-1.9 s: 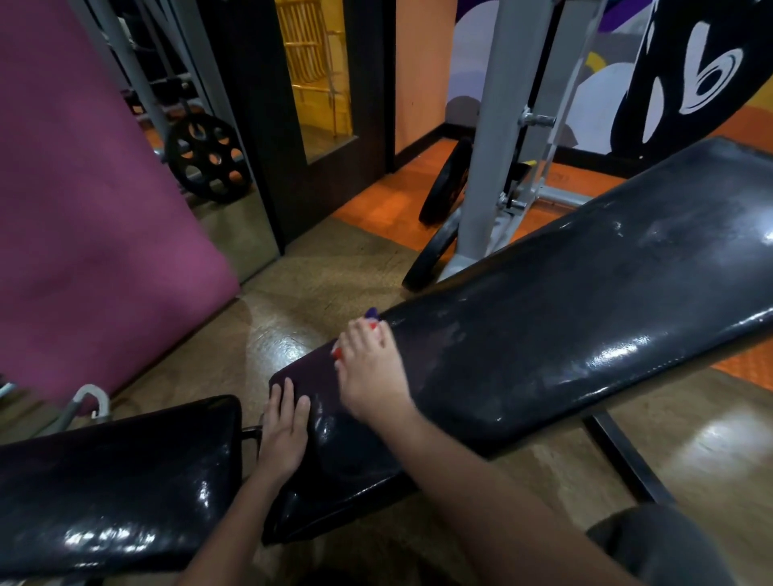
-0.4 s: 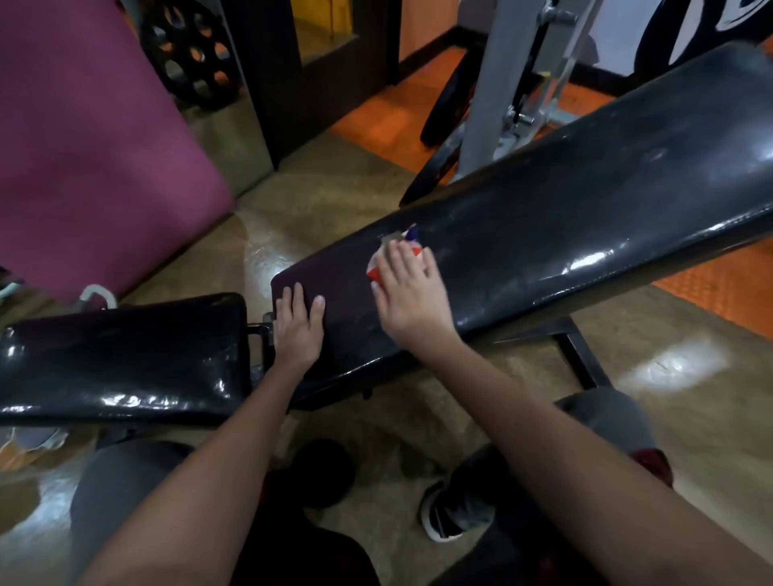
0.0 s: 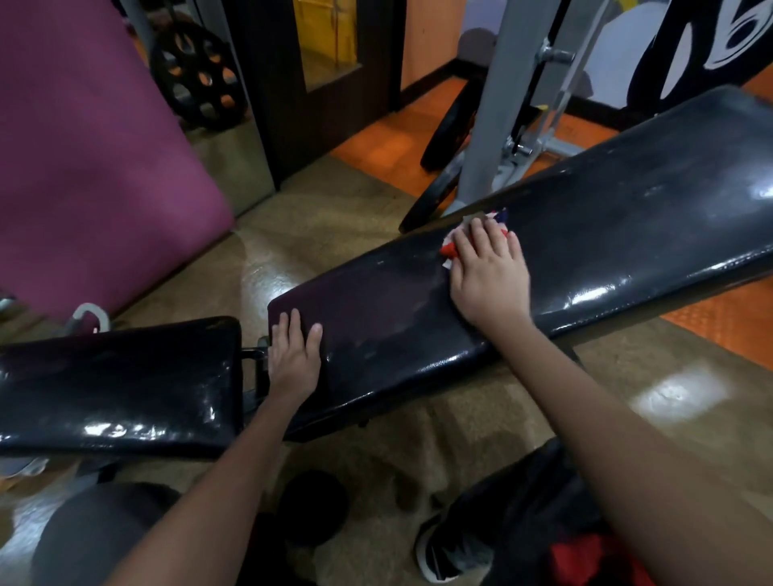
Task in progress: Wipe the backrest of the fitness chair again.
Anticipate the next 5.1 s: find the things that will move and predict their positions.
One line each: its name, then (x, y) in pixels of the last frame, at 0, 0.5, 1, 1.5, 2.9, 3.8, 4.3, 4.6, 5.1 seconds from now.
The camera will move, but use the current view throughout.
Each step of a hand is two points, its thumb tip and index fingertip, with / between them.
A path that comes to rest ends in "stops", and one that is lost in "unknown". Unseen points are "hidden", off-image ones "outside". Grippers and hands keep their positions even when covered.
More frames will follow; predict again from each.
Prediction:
red, white and blue rag: (475, 239) (434, 265) (384, 298) (364, 313) (400, 294) (449, 231) (439, 265) (394, 260) (463, 223)
right hand: (457, 261)/(466, 233) (427, 290)/(425, 262) (378, 324)/(372, 293) (350, 346)/(350, 304) (398, 322)/(389, 292) (419, 253)/(433, 228) (436, 292)/(433, 266) (373, 287)/(383, 256) (447, 246)/(453, 226)

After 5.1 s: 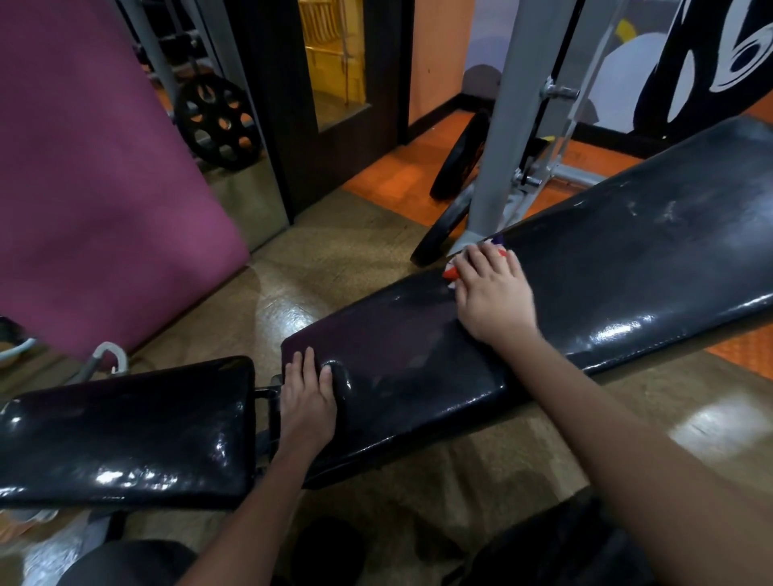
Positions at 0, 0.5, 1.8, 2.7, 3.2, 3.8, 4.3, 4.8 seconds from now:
red, white and blue rag: (476, 261) (438, 315) (540, 232) (465, 302) (562, 229) (677, 190) (564, 240) (487, 260)
left hand: (324, 370)/(306, 348) (321, 372)/(305, 350) (329, 363)/(317, 348) (411, 330)/(400, 305) (410, 328)/(399, 302) (412, 324)/(399, 300) (414, 325)/(401, 301) (435, 299)/(424, 280)
right hand: (460, 285)/(466, 263) (442, 345)/(430, 316) (518, 254)/(523, 235) (452, 332)/(449, 298) (537, 255)/(544, 232) (658, 214)/(659, 194) (563, 271)/(552, 247) (479, 290)/(474, 268)

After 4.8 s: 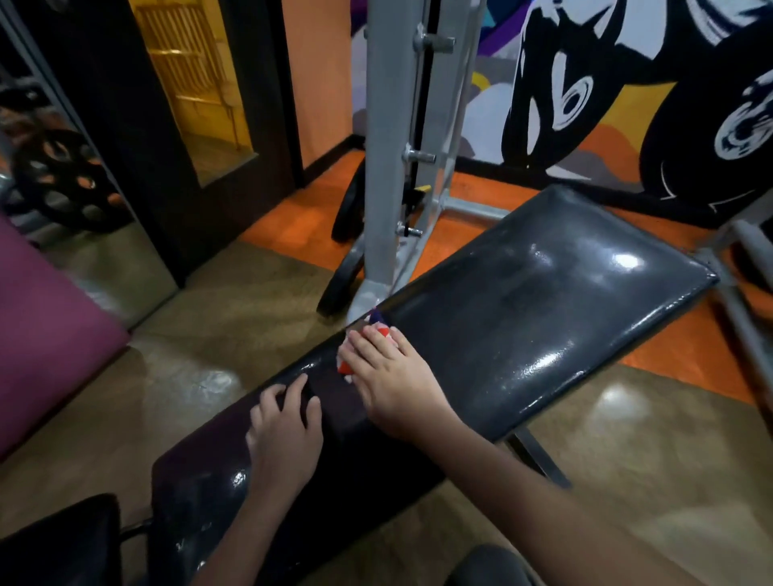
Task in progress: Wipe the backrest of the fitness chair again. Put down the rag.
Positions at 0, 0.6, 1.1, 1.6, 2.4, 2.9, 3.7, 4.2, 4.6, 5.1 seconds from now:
red, white and blue rag: (364, 344) (559, 209) (448, 312) (304, 299) (185, 357) (267, 259) outside outside outside outside
left hand: (314, 397)/(303, 374) (386, 379)/(363, 351) (396, 362)/(394, 355) (303, 306)/(283, 316) (150, 367)/(133, 340) (271, 273)/(291, 249) (157, 567)/(162, 556) outside outside outside
right hand: (358, 380)/(353, 352) (547, 231)/(544, 209) (458, 314)/(441, 315) (342, 280)/(319, 301) (221, 340)/(245, 299) (238, 201)/(232, 270) outside/(141, 553) outside outside outside

